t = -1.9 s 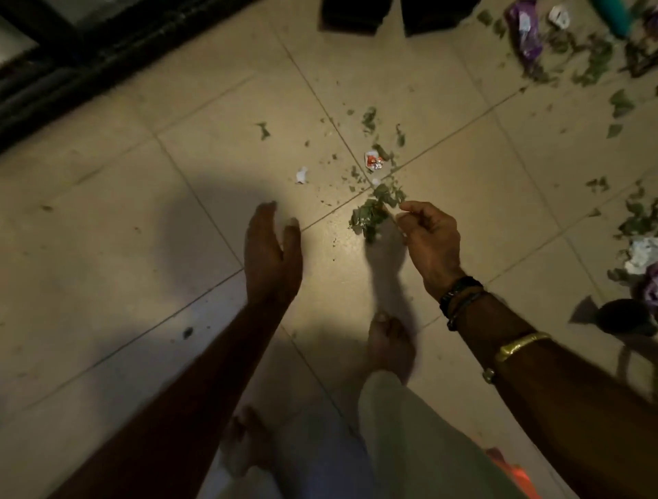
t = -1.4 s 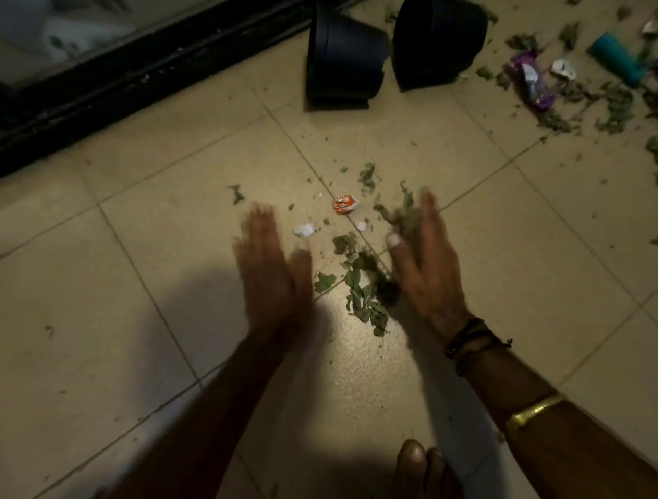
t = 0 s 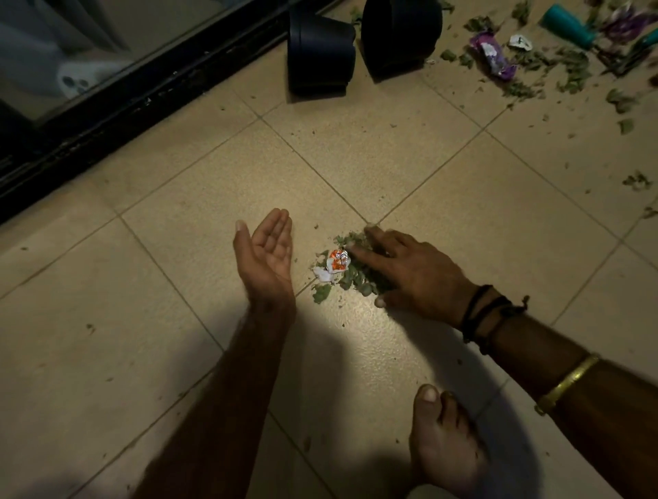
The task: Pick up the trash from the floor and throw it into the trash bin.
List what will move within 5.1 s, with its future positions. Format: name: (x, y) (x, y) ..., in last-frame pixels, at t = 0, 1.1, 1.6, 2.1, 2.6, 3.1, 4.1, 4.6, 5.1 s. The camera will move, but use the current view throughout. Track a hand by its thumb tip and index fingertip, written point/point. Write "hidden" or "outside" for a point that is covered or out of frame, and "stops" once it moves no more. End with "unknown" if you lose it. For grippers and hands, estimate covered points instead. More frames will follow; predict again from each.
handful of green leaves: (358, 271) (287, 278) (245, 272) (261, 270) (260, 279) (260, 284) hidden hidden hidden
small red and white wrapper with leaf bits: (338, 260) (339, 265) (316, 278) (323, 277) (336, 275) (241, 281) hidden hidden hidden
left hand: (248, 228)/(284, 217) (284, 244)/(298, 224) (236, 246)/(249, 223) (249, 244)/(264, 222) (250, 252)/(265, 231) (247, 259)/(261, 236) unknown
right hand: (374, 294)/(355, 244) (408, 232)/(410, 215) (294, 278)/(311, 235) (319, 281)/(330, 238) (347, 299)/(340, 274) (322, 292)/(326, 306) unknown

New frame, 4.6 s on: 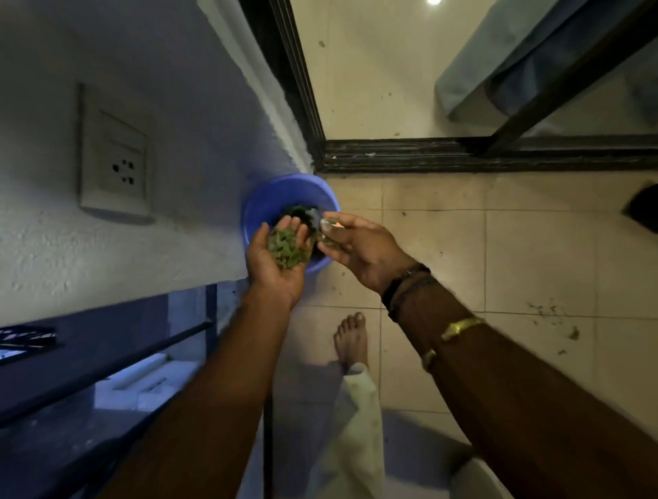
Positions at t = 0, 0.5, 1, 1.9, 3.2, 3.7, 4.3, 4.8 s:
handful of green leaves: (287, 248) (307, 222) stops
pinch of leaf crumbs: (550, 314) (550, 314) (550, 314) (564, 329) (543, 327) (498, 339) (326, 254) hidden
left hand: (269, 222)/(293, 218) (378, 238)/(382, 236) (557, 345)/(553, 331) (547, 334)/(562, 315) (503, 325)/(507, 313) (473, 307)/(479, 297) (300, 251)/(299, 237) (401, 241)/(399, 226)
right hand: (322, 230)/(319, 218) (416, 249)/(411, 242) (603, 366)/(603, 357) (546, 344)/(564, 333) (529, 333)/(537, 328) (496, 341)/(500, 337) (324, 254)/(327, 246) (468, 258)/(470, 255)

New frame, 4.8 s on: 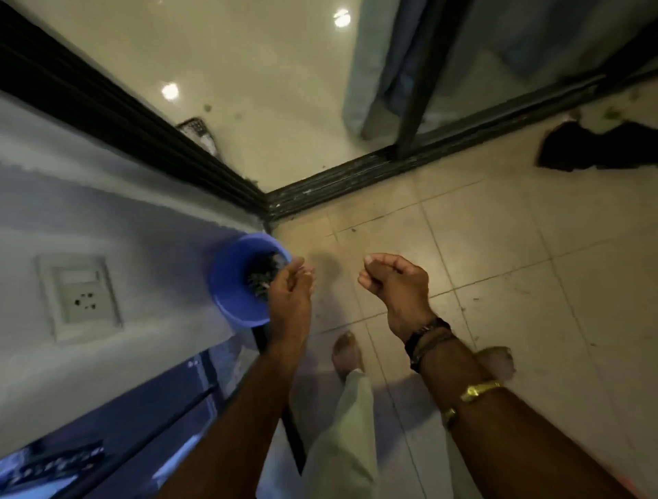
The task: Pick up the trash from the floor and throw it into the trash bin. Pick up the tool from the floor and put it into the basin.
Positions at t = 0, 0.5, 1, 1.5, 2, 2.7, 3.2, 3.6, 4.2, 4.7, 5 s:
left hand: (321, 270)/(318, 258) outside outside outside outside outside outside outside outside outside outside
right hand: (378, 264)/(380, 261) outside outside outside outside outside outside outside outside outside outside

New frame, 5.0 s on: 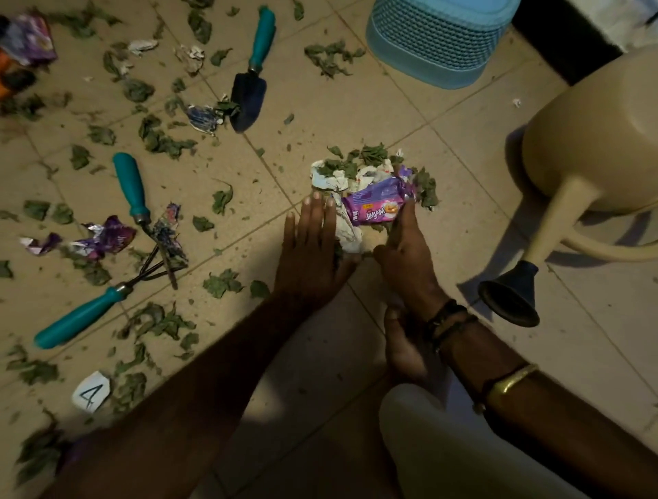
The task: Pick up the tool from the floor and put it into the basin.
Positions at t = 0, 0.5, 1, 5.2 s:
bunch of purple wrapper, paper and leaves: (370, 196) (378, 185) (362, 176) (154, 216)
left hand: (358, 250)/(325, 200) (361, 178)/(339, 153) (360, 157)/(351, 149) (24, 181)/(63, 163)
right hand: (380, 246)/(404, 188) (387, 181)/(401, 170) (357, 176)/(360, 162) (291, 179)/(283, 170)

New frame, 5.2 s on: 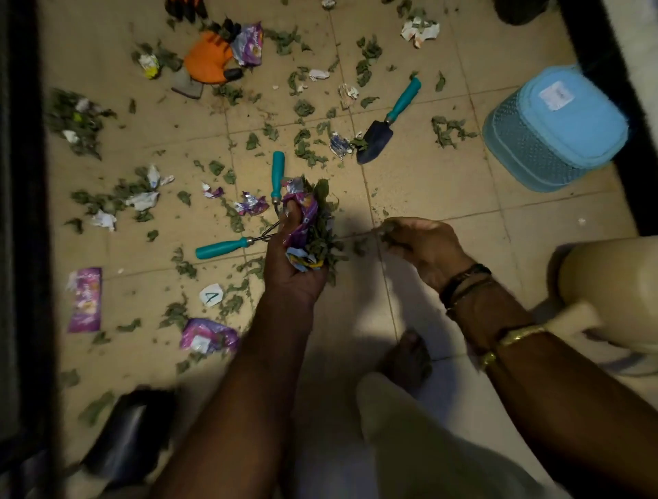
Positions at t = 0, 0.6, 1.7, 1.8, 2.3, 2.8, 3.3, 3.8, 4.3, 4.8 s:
bunch of purple wrapper, paper and leaves: (308, 226) hidden hidden hidden outside outside outside outside hidden hidden

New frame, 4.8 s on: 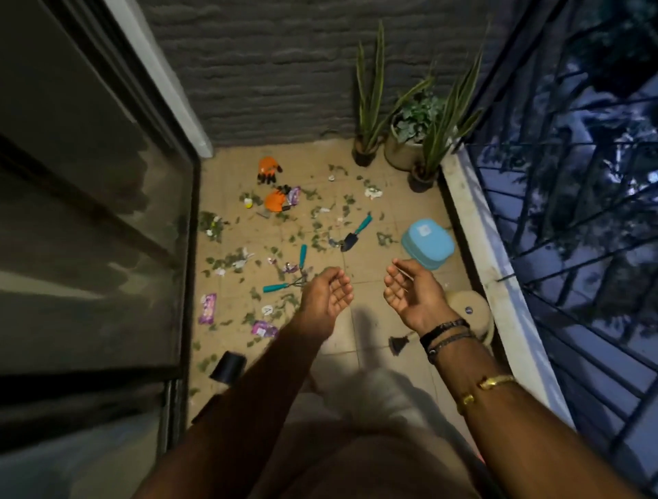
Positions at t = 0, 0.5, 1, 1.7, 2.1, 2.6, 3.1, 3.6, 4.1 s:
garden trowel with teal handle: (356, 234) (356, 234) (361, 229) (372, 231) (385, 248) (387, 243) stops
pile of leaves and crumpled paper: (352, 199) (352, 199) (352, 199) (352, 199) (352, 199) (351, 204) (344, 207) (343, 206) (339, 205)
left hand: (340, 267)/(346, 271) (358, 210)/(360, 213) (364, 232)/(358, 226) (376, 223)/(369, 220) (372, 231)/(371, 234) (334, 208)/(328, 206) (335, 201)/(327, 192) (333, 200)/(323, 191) (328, 195)/(318, 188)
right hand: (397, 260)/(392, 260) (392, 208)/(390, 205) (378, 241)/(384, 237) (390, 233)/(396, 222) (361, 215)/(367, 207) (362, 197)/(370, 189) (350, 184)/(358, 177) (327, 178)/(328, 168) (344, 191)/(340, 186)

